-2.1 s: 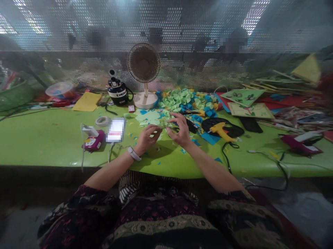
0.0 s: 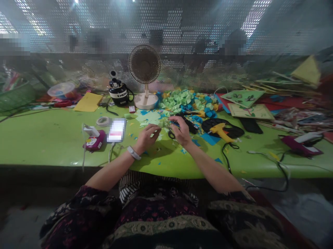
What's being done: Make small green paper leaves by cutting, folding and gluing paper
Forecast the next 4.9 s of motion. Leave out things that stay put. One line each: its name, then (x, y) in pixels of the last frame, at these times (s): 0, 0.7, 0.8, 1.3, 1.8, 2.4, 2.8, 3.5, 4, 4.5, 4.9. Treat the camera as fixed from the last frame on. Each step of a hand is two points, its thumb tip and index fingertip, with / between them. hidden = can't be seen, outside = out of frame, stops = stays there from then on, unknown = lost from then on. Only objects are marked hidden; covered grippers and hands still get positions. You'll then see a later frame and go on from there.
small folded green paper leaf: (164, 125) (164, 124) (164, 124) (163, 123) (174, 116) (200, 105) (203, 105) hidden hidden hidden hidden
left hand: (159, 131)/(161, 129) (159, 131)/(161, 125) (159, 131)/(162, 126) (156, 128)/(159, 125) (157, 128)/(160, 127) (156, 140)/(158, 139) (154, 140)/(156, 137) (154, 143)/(156, 140) (152, 140)/(153, 138) (152, 137)/(154, 136) (155, 136)/(156, 135)
right hand: (172, 124)/(169, 121) (168, 126)/(166, 124) (168, 126)/(166, 123) (170, 124)/(168, 122) (176, 118)/(173, 117) (199, 109)/(197, 107) (204, 107)/(202, 105) (156, 118)/(157, 114) (155, 117)/(154, 118) (152, 118)/(153, 117) (154, 116)/(153, 115)

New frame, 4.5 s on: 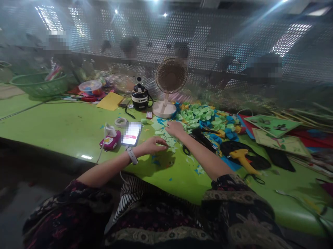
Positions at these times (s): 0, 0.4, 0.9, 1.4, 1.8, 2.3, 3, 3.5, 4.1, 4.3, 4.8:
light green paper piece: hidden (168, 125) (170, 132) (172, 144) stops
left hand: (166, 148)/(168, 148) (169, 148)/(170, 146) (163, 124)/(167, 134) (171, 140)/(172, 139) (173, 138)/(177, 142) (176, 148)/(175, 145) (176, 148)/(176, 147) (177, 148)/(176, 148) stops
right hand: (167, 127)/(168, 127) (169, 126)/(169, 124) (173, 136)/(169, 133) (176, 151)/(170, 148) (180, 143)/(179, 144) (178, 144)/(178, 144) (179, 144)/(180, 145) (179, 144)/(179, 145) (179, 143)/(180, 145) (179, 143)/(181, 145) (175, 147)/(178, 149)

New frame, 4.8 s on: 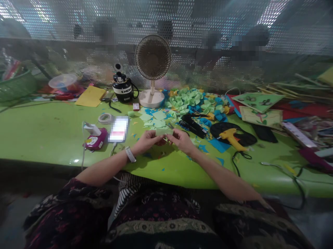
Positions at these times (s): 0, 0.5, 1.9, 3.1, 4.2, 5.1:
left hand: (165, 137)/(164, 138) (164, 135)/(162, 138) (166, 139)/(163, 142) (165, 139)/(162, 141) (160, 129)/(158, 134) (163, 138)/(161, 142)

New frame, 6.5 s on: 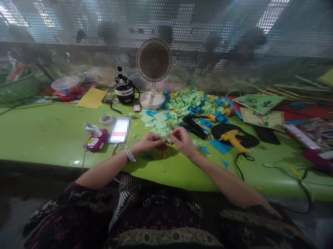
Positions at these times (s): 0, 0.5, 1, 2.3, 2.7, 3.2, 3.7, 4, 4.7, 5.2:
light green paper piece: (166, 138) (165, 138) (164, 137) (163, 135) (162, 134) (162, 133) (162, 133) (161, 133) (162, 133) (163, 130)
black-handled scissors: (174, 129) (174, 129) (174, 129) (178, 134) (178, 133) (179, 134) (179, 135) (179, 134) (176, 134) (172, 131)
left hand: (167, 141)/(166, 146) (168, 144)/(162, 147) (166, 143)/(161, 146) (164, 134)/(160, 138) (165, 134)/(159, 137) (164, 134)/(159, 137) (165, 134)/(159, 137) (165, 133)/(159, 137) (164, 133)/(158, 136) (161, 130)/(156, 133)
right hand: (168, 135)/(172, 135) (166, 137)/(171, 141) (164, 139)/(172, 145) (180, 134)/(184, 135) (180, 139)/(184, 137) (181, 141)/(184, 139) (182, 141)/(185, 140) (182, 141)/(184, 141) (178, 141)/(180, 139) (172, 139)/(172, 134)

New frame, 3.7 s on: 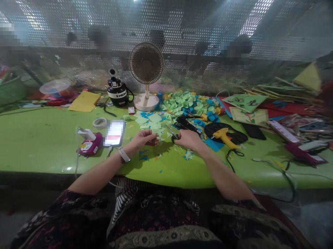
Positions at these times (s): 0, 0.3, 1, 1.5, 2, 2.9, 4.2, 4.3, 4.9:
black-handled scissors: (173, 135) (173, 135) (170, 134) (166, 132) (163, 135) stops
left hand: (159, 135)/(154, 138) (159, 134)/(154, 138) (159, 134)/(154, 137) (156, 131)/(151, 134) (154, 130)/(150, 133) stops
right hand: (177, 141)/(180, 140) (177, 141)/(179, 141) (173, 141)/(174, 139) (166, 139)/(167, 135) (163, 142)/(166, 139) (160, 144)/(165, 142) stops

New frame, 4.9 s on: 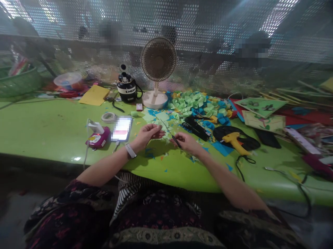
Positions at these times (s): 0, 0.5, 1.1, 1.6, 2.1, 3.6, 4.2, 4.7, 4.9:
light green paper piece: (164, 129) (163, 128) (164, 128) (163, 128) (163, 128) (163, 131) (167, 134) (167, 133) (167, 144)
left hand: (162, 126)/(160, 129) (161, 125)/(159, 128) (162, 126)/(160, 129) (161, 125)/(159, 128) (158, 122)/(156, 127) (161, 134)/(161, 121) (164, 133)/(160, 118) (163, 131)/(159, 116) (151, 119)/(144, 109)
right hand: (168, 142)/(174, 142) (168, 141)/(174, 142) (169, 141)/(175, 142) (170, 138)/(177, 141) (173, 137)/(180, 138) (178, 138)/(183, 137) (167, 136)/(171, 139) (164, 136)/(169, 137) (167, 144)/(172, 143)

